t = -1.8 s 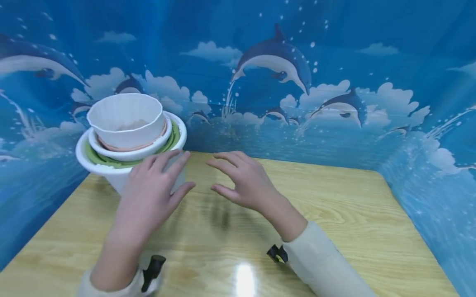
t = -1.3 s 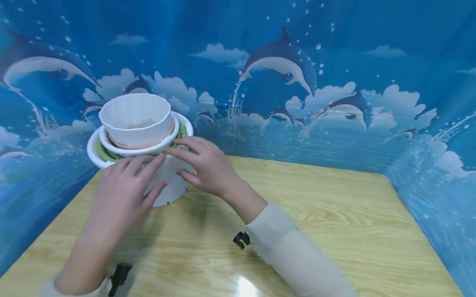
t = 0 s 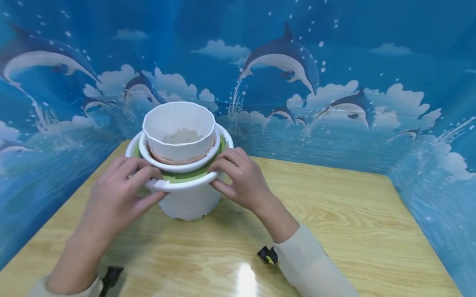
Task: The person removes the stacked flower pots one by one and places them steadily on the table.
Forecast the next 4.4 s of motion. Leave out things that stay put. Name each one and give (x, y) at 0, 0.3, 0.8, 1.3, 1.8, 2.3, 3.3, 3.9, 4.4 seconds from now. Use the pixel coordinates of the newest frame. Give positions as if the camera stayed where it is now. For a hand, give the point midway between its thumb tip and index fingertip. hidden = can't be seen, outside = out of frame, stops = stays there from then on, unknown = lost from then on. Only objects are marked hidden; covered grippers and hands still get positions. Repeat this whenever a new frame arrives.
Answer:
white faceted flower pot: (179, 132) (204, 137) (240, 146) (259, 144) (259, 145) (256, 144) (247, 150) (247, 147) (248, 152)
peach faceted flower pot: (180, 162) (203, 168) (237, 179) (255, 176) (255, 177) (253, 177) (247, 184) (247, 180) (248, 186)
small round white flower pot: (180, 168) (203, 175) (236, 186) (253, 183) (254, 184) (251, 184) (246, 191) (245, 188) (245, 194)
small green flower pot: (181, 175) (203, 181) (235, 194) (252, 190) (252, 191) (250, 190) (250, 199) (244, 195) (244, 202)
large green flower pot: (181, 180) (203, 187) (235, 199) (252, 196) (253, 196) (250, 196) (252, 205) (244, 201) (243, 208)
large round white flower pot: (184, 192) (206, 199) (235, 210) (252, 206) (254, 204) (250, 205) (250, 214) (244, 211) (244, 218)
left hand: (164, 187) (176, 190) (192, 191) (226, 199) (252, 206) (240, 204) (245, 216) (219, 203) (209, 202)
right hand: (208, 175) (231, 184) (268, 193) (278, 194) (258, 201) (285, 191) (262, 207) (270, 202) (258, 218)

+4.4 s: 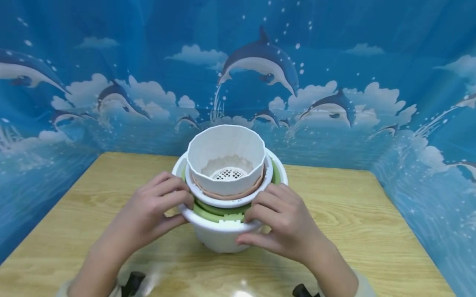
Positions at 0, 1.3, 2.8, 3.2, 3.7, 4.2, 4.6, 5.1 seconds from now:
white faceted flower pot: (226, 159) (227, 160) (239, 151) (263, 137) (307, 123) (321, 132) (315, 143) (318, 158)
peach faceted flower pot: (227, 196) (230, 172) stops
right hand: (241, 229) (253, 181) (253, 187) (281, 186) (304, 170) (307, 157) (302, 157) (305, 161)

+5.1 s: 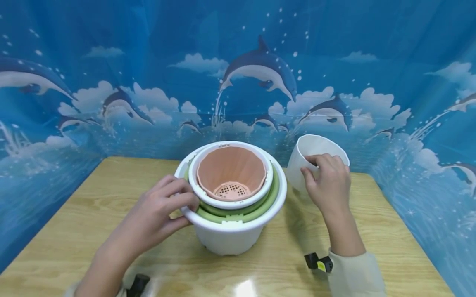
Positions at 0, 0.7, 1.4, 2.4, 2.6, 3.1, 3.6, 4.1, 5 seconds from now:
white faceted flower pot: (316, 160) (319, 173) (323, 172) (348, 172) stops
right hand: (304, 163) (309, 173) (312, 173) (337, 170) (337, 169) (300, 160) (245, 197) (237, 199) (240, 200)

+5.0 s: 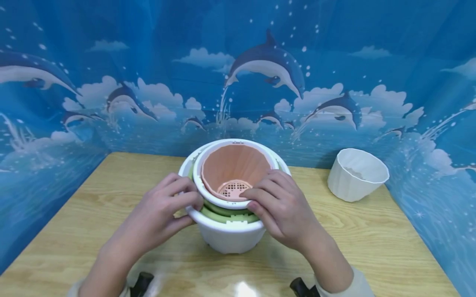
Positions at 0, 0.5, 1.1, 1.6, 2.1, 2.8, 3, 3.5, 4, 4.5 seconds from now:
peach faceted flower pot: (236, 172) (236, 173) (236, 173) (236, 173) (235, 173) (236, 169) (237, 164) (241, 161) (244, 159) (268, 142)
right hand: (245, 200) (244, 202) (243, 203) (242, 202) (242, 203) (241, 201) (242, 201) (249, 198) (259, 195) (287, 184)

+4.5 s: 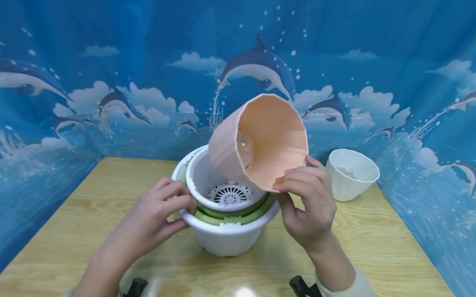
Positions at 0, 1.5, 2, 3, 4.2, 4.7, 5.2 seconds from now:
peach faceted flower pot: (259, 144) (309, 139) (302, 158) (300, 175) (306, 171) (313, 170) (313, 170)
small round white flower pot: (224, 185) (224, 185) (224, 185) (224, 185) (224, 185) (224, 185) (229, 176)
right hand: (277, 184) (309, 155) (302, 162) (298, 181) (299, 167) (261, 193) (248, 199)

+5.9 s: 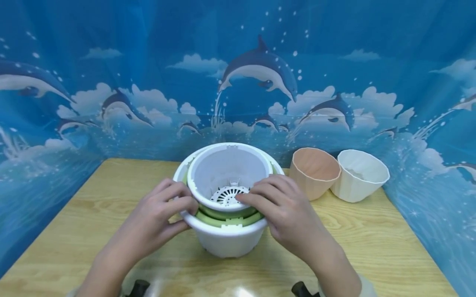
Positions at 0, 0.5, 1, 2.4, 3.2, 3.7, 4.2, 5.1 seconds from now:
small round white flower pot: (230, 177) (230, 176) (230, 174) (233, 172) (234, 166) (242, 160) (258, 148) (305, 124)
right hand: (248, 200) (245, 201) (249, 196) (247, 197) (254, 196) (260, 196) (279, 188) (315, 165)

